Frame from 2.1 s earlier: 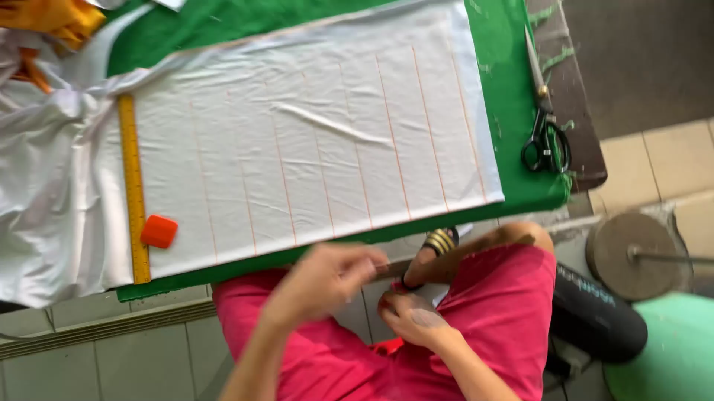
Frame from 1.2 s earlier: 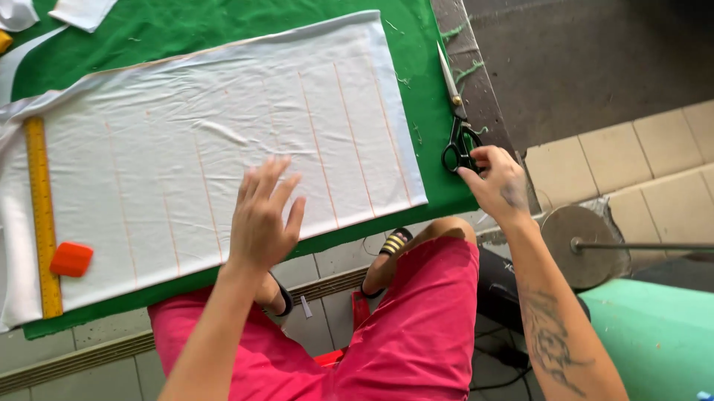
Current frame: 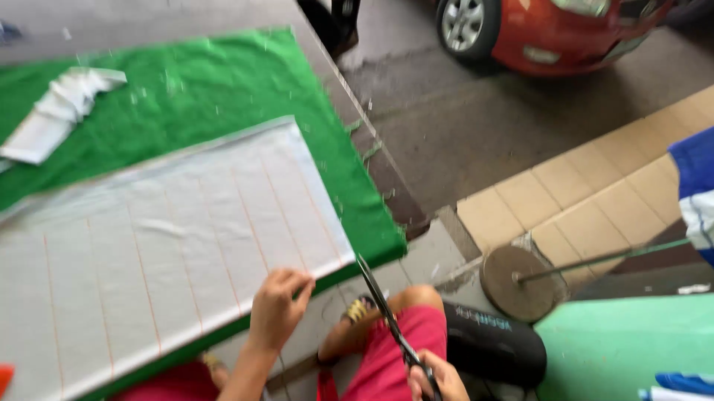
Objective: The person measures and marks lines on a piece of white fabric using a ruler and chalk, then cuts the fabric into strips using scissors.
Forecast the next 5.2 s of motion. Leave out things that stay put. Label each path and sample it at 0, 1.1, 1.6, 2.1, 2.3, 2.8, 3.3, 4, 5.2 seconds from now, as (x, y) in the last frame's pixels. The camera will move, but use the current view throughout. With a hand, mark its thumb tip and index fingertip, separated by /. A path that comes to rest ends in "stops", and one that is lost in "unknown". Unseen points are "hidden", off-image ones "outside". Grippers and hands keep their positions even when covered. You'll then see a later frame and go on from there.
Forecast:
black-handled tailor's scissors: (393, 325) (365, 321) (363, 318) (359, 312) (354, 296) (354, 295) (372, 323) (346, 280) (338, 253)
left hand: (312, 285)/(310, 285) (328, 279)/(326, 276) (329, 281)/(326, 276) (327, 282)/(326, 278) (328, 283)/(327, 277) (326, 284)/(324, 279) (328, 285)/(327, 276) stops
right hand: (409, 367)/(412, 374) (376, 369)/(380, 368) (372, 369)/(377, 366) (362, 363)/(370, 362) (355, 344)/(364, 346) (356, 346)/(365, 344) (379, 368)/(390, 373) (343, 323)/(352, 326) (340, 301)/(346, 295)

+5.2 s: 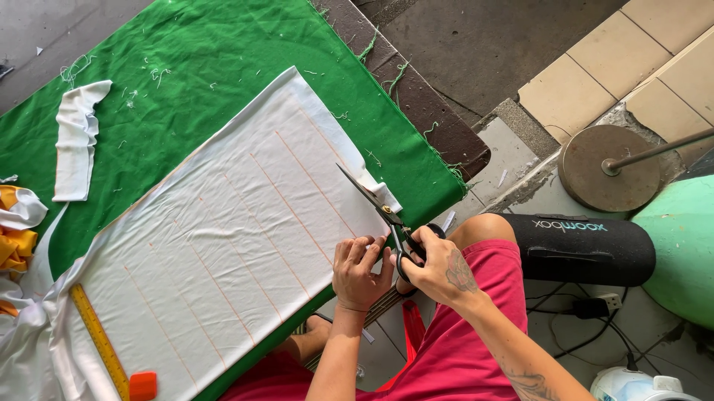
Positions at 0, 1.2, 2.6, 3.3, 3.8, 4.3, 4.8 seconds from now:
black-handled tailor's scissors: (388, 215) (382, 205) (363, 183) (349, 164) (344, 159) (336, 151) (339, 152)
right hand: (404, 261)/(408, 253) (399, 250)/(401, 240) (377, 221)/(384, 216) (361, 202)/(371, 198) (348, 192)/(364, 191) (345, 186)/(358, 187) (345, 184)/(364, 186)

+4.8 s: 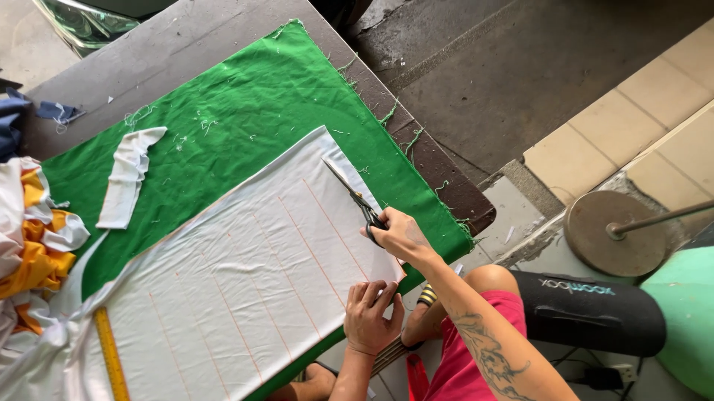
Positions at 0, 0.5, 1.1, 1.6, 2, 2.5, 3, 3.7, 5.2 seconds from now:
black-handled tailor's scissors: (359, 199) (469, 340) (427, 356) (401, 342) (402, 345) (386, 321) (378, 304) (371, 299) (350, 266)
left hand: (397, 295)/(397, 286) (386, 304)/(387, 294) (373, 305)/(370, 301) (369, 305)/(368, 305) (369, 308)/(369, 305) (369, 309)/(368, 307) (367, 310)/(367, 309) (366, 317)/(367, 321) (364, 315)/(367, 320)
right hand: (363, 228)/(380, 231) outside/(493, 385) (451, 398)/outside (416, 388)/(423, 390) (416, 391)/(425, 393) (402, 366)/(407, 365) (400, 341)/(400, 349) (382, 331)/(395, 338) (357, 297)/(364, 300)

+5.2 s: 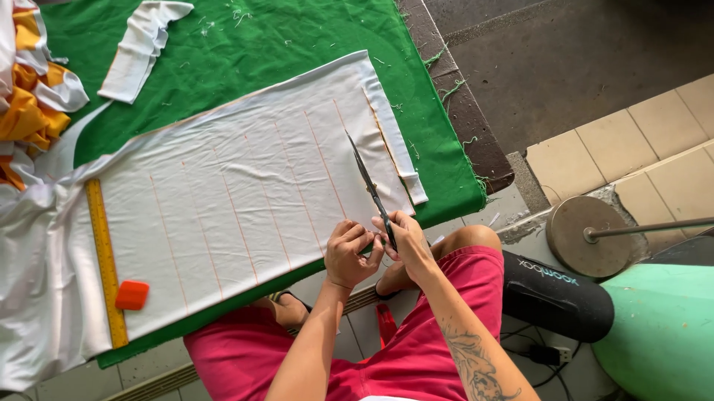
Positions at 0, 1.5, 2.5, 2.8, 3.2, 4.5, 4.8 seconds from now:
black-handled tailor's scissors: (371, 188) (360, 154) (356, 135) (355, 138) (425, 215) (377, 280) (374, 277)
left hand: (375, 237)/(375, 243) (378, 233)/(381, 240) (381, 233)/(383, 241) (381, 234)/(383, 241) (386, 238)/(391, 231) (352, 243)/(352, 243) (352, 246)/(353, 244)
right hand: (372, 218)/(376, 225) (359, 181)/(365, 188) (356, 157)/(361, 166) (355, 161)/(362, 168) (434, 245)/(429, 246) (385, 322)/(391, 327) (379, 317)/(385, 320)

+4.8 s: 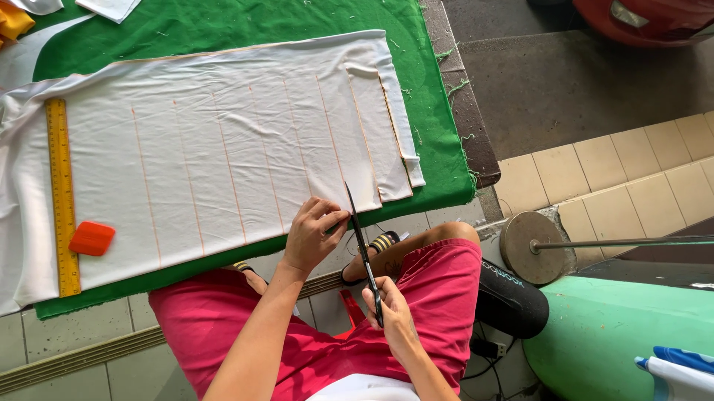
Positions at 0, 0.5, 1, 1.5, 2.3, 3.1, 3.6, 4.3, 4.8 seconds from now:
black-handled tailor's scissors: (364, 252) (361, 232) (359, 228) (353, 222) (349, 203) (343, 177) (341, 169) (340, 154) (335, 136)
left hand: (347, 217)/(350, 215) (348, 216)/(349, 215) (347, 218)/(347, 218) (344, 222)/(345, 223) (338, 228)/(343, 229) (338, 227)/(342, 228) (341, 227)/(346, 227) stops
right hand: (365, 291)/(369, 295) (364, 273)/(366, 279) (363, 269)/(368, 274) (354, 256)/(357, 258) (347, 236)/(350, 241) (341, 205)/(342, 214) (340, 201)/(341, 207) (335, 180)/(338, 188) (332, 164)/(336, 171)

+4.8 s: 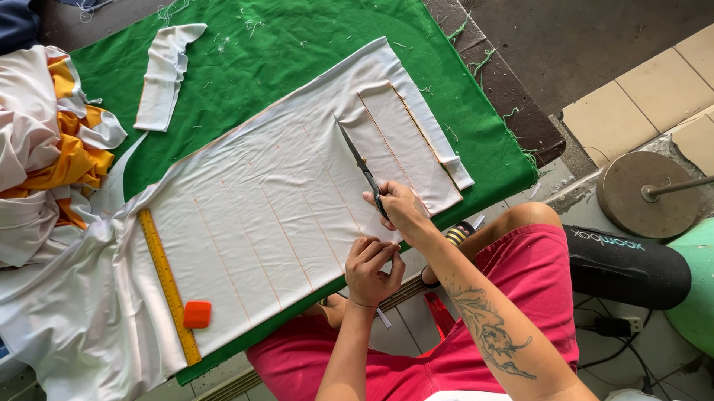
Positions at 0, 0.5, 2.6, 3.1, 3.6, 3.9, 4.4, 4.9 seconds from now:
black-handled tailor's scissors: (361, 164) (355, 155) hidden hidden (457, 299) (446, 307) (429, 315) (428, 317)

